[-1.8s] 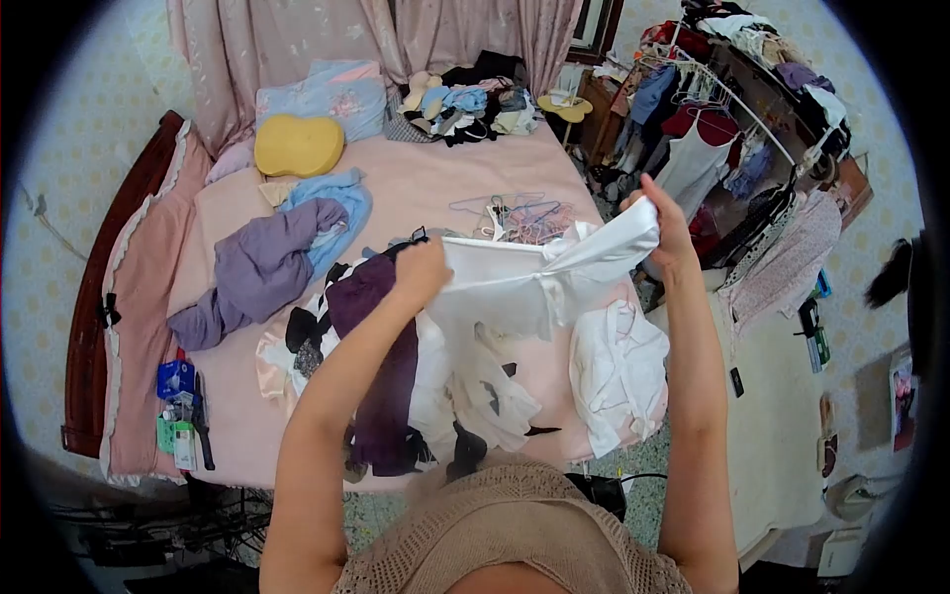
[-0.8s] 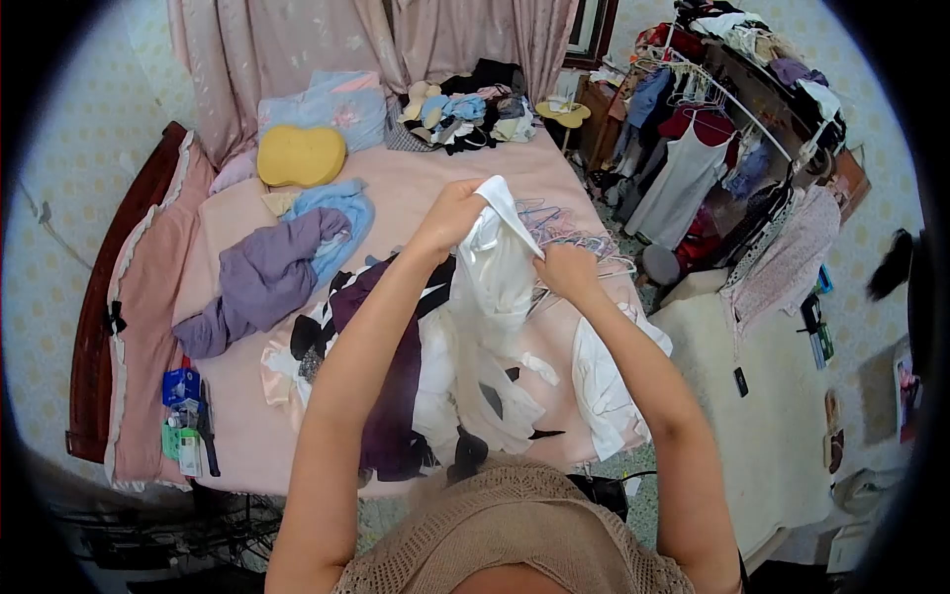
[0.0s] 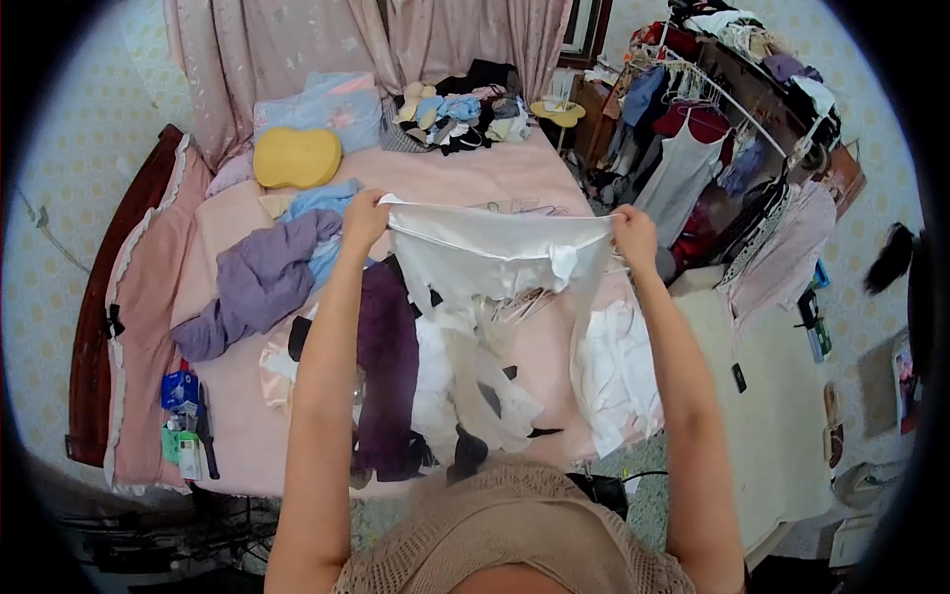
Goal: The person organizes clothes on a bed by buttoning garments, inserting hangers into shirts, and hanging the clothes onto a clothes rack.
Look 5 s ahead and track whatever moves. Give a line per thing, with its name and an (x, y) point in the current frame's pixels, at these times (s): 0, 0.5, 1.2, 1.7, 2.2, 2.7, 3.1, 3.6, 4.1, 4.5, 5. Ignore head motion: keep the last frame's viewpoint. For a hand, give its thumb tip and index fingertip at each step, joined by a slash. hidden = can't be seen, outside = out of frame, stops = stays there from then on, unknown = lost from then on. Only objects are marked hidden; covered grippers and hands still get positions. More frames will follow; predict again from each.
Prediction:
white satin top: (497, 255) (494, 260) (493, 343) (503, 358) (504, 352) (502, 361) (503, 363) (500, 365) (494, 353) (506, 344) (518, 313)
cream plastic hanger: hidden hidden hidden hidden hidden hidden (548, 267) (563, 265) (585, 258) (586, 236) (602, 182)
left hand: (388, 199)/(392, 199) (381, 202)/(391, 198) (491, 295)/(495, 304) (506, 330)/(500, 337) (512, 329)/(512, 338) (509, 337)/(506, 346) (509, 339)/(505, 348) (495, 339)/(491, 348) (470, 284)/(472, 284) (509, 264)/(510, 260) (539, 224)/(533, 224)
right hand: (613, 224)/(608, 227) (616, 220)/(608, 214) (509, 307)/(505, 312) (537, 286)/(538, 288) (533, 287)/(531, 271) (532, 276)/(529, 271) (534, 267)/(533, 262) (568, 265)/(573, 265) (604, 243)/(612, 240) (605, 227)/(617, 226) (562, 293)/(563, 274)

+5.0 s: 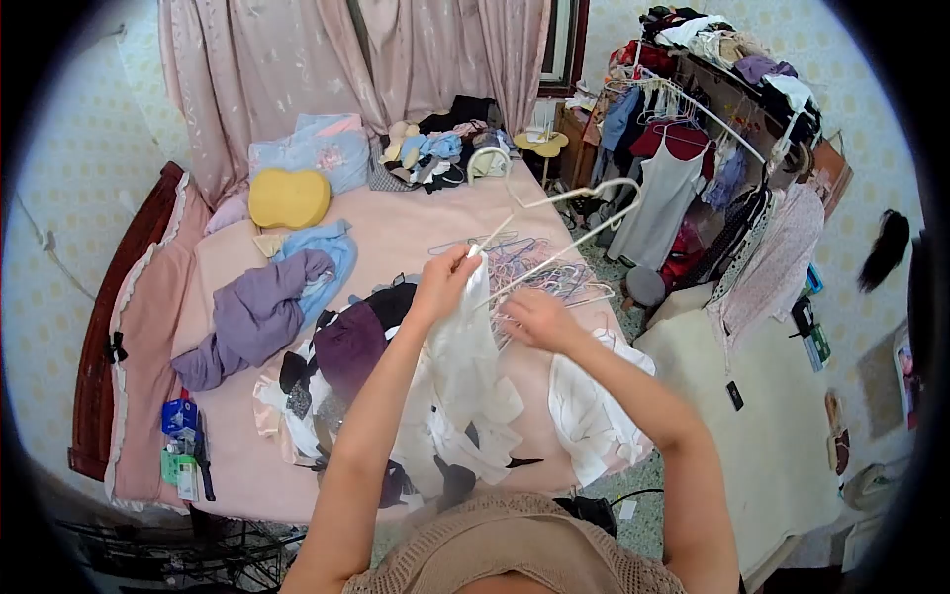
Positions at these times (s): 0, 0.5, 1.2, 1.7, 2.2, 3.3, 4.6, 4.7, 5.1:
white satin top: (463, 349) (468, 338) (473, 332) (476, 316) (493, 318) (469, 319) (458, 334) (452, 323) (443, 330)
cream plastic hanger: (542, 215) (525, 187) (518, 227) (488, 251) (494, 248) (487, 226) (496, 243) (492, 241) (487, 244)
left hand: (479, 263)/(477, 263) (460, 243)/(464, 244) (426, 248)/(429, 254) (417, 266)/(412, 276) (438, 269)/(434, 265) (380, 231)/(384, 232) (414, 256)/(410, 246) (409, 253)/(404, 244) (393, 243)/(393, 243)
right hand: (507, 328)/(506, 310) (478, 351)/(488, 351) (550, 322)/(555, 318) (589, 282)/(587, 264) (579, 277)/(584, 249) (570, 235)/(578, 230) (546, 261)/(551, 258) (550, 253)/(554, 251) (555, 257)/(559, 251)

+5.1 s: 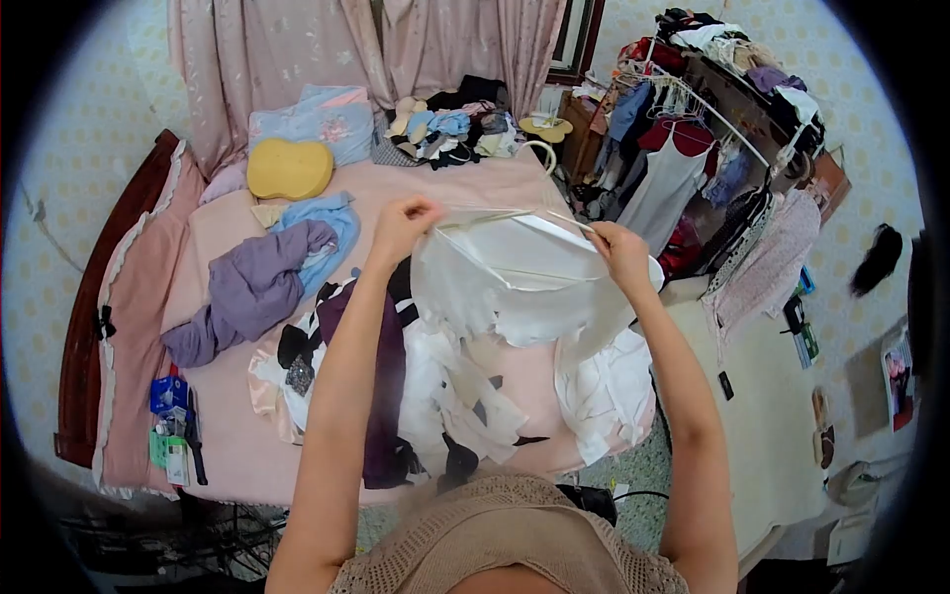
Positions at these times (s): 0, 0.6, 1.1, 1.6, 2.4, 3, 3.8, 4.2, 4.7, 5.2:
white satin top: (512, 290) (515, 289) (611, 363) (624, 392) (591, 379) (585, 387) stops
cream plastic hanger: (527, 215) (581, 210) (660, 327) (653, 336) (607, 322) (603, 321) hidden hidden hidden hidden
dark purple top: (378, 371) hidden hidden hidden hidden hidden (391, 348) (425, 348) (451, 304) (474, 283)
left hand: (433, 207)/(431, 207) (442, 218)/(443, 220) (567, 364)/(547, 364) (597, 367)/(599, 373) (554, 346)/(552, 350) (468, 331)/(461, 319) (445, 352)/(445, 354) (396, 343)/(388, 345) (407, 257)/(417, 255) (441, 180)/(457, 176)
right hand: (592, 232)/(595, 228) (621, 247)/(620, 244) (688, 352)/(689, 358) (679, 348)/(679, 352) (630, 337)/(633, 337) (581, 347)/(582, 347) (425, 331)/(424, 340) (432, 316)/(428, 313) (511, 273)/(501, 274) (551, 259)/(538, 252)

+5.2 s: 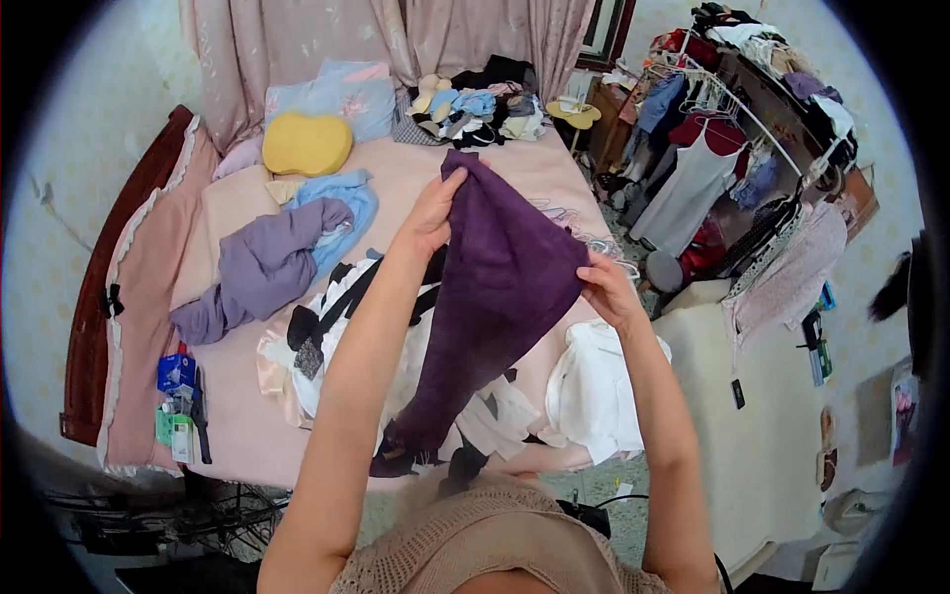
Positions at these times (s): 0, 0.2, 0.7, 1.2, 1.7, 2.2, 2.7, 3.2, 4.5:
dark purple top: (497, 282) (490, 297) (506, 301) (516, 312) (512, 288) (482, 350) (482, 340) (479, 343) (480, 354)
left hand: (467, 168)/(484, 164) (489, 168)/(508, 170) (528, 158)/(555, 165) (552, 198)/(558, 215) (494, 200)/(493, 207) (464, 306)/(452, 319) (454, 299)/(455, 305) (468, 298)/(466, 309) (485, 329)/(473, 347)
right hand: (582, 263)/(568, 253) (578, 257)/(558, 281) (533, 237)/(539, 236) (566, 219)/(567, 231) (634, 239)/(631, 233) (545, 341)/(538, 344) (539, 305)/(538, 310) (530, 315)/(530, 319) (551, 280)/(552, 281)

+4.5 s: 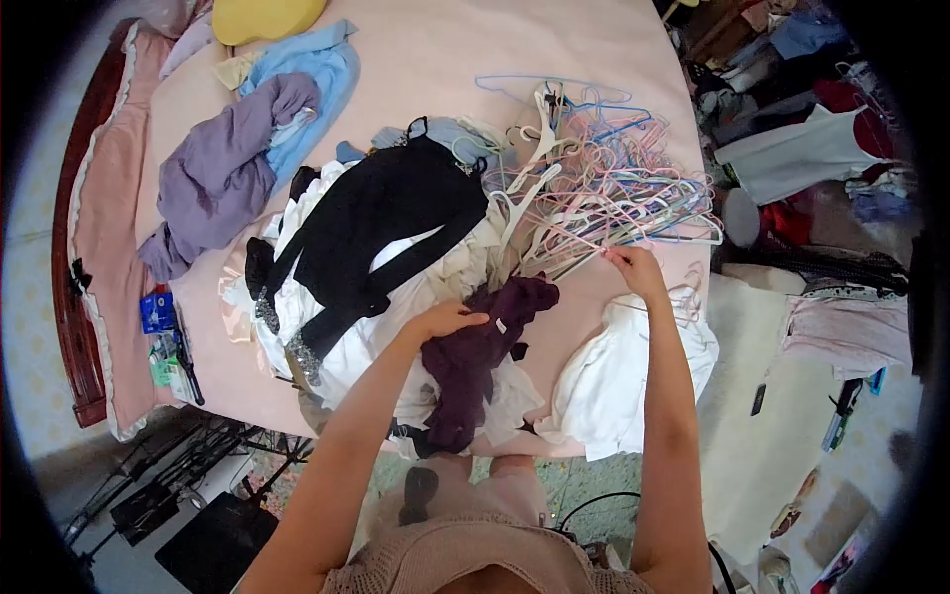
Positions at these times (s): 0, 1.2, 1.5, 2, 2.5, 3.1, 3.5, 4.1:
dark purple top: (475, 349) (445, 426) (442, 488) (497, 501) (471, 587) (483, 508) (504, 432) (506, 472)
pink wire hanger: (586, 238) (600, 454) (606, 492) (655, 585) outside outside (558, 459) (529, 460)
left hand: (488, 319)/(471, 327) (451, 372)/(464, 350) (489, 456)/(505, 430) (560, 589)/(581, 570) outside/(552, 581) outside/(543, 587) (444, 438)/(447, 417) (437, 450)/(442, 431)
right hand: (607, 256)/(608, 253) (555, 445)/(552, 427) (555, 515)/(561, 514) (555, 428)/(580, 405) (630, 425)/(624, 410) (522, 440)/(534, 413) (639, 396)/(628, 385) (695, 442)/(678, 430)

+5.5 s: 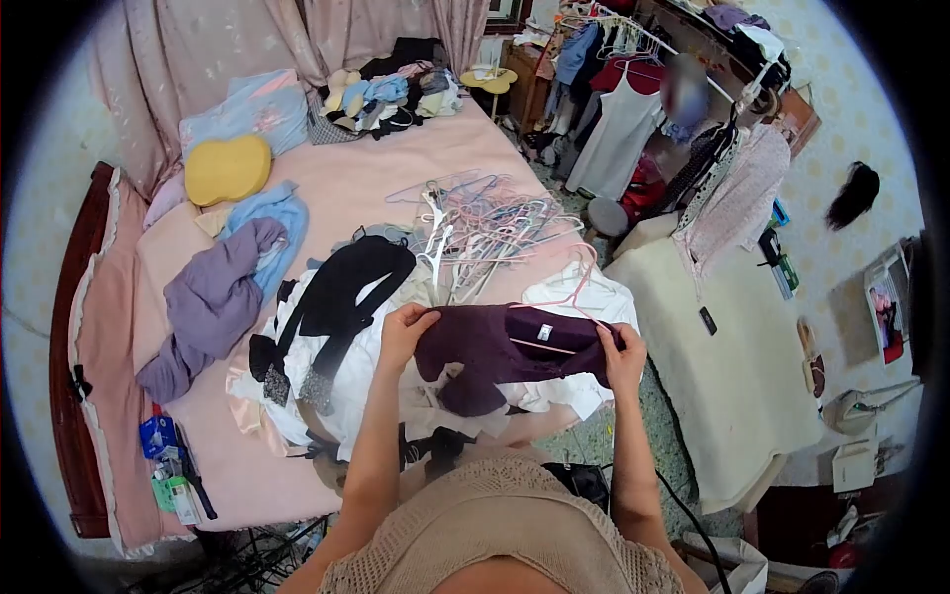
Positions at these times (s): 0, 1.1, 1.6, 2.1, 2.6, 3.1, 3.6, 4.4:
white satin top: (572, 389) (572, 389) (572, 389) (572, 389) (572, 389) (572, 389) (572, 389) (604, 314)
dark purple top: (502, 349) (550, 312) (638, 364) (687, 413) (592, 338) (589, 332) (587, 329) (632, 321)
pink wire hanger: (567, 307) (662, 284) (723, 325) (719, 354) (603, 284) (585, 283) (585, 284) (641, 286)
white collared shirt on hanger: hidden hidden hidden (580, 273) (580, 273) (580, 273) (579, 271) (636, 279)
left hand: (435, 314)/(436, 315) (531, 383)/(514, 377) (605, 451)/(603, 435) (663, 439)/(660, 424) (544, 310)/(534, 310) (559, 296)/(555, 283) (555, 289)/(551, 279) (611, 289)/(606, 275)
right hand: (603, 329)/(609, 333) (676, 325)/(671, 338) (733, 367)/(726, 374) (743, 373)/(743, 380) (627, 298)/(635, 306) (610, 291)/(613, 289) (604, 287)/(608, 286) (656, 296)/(659, 301)

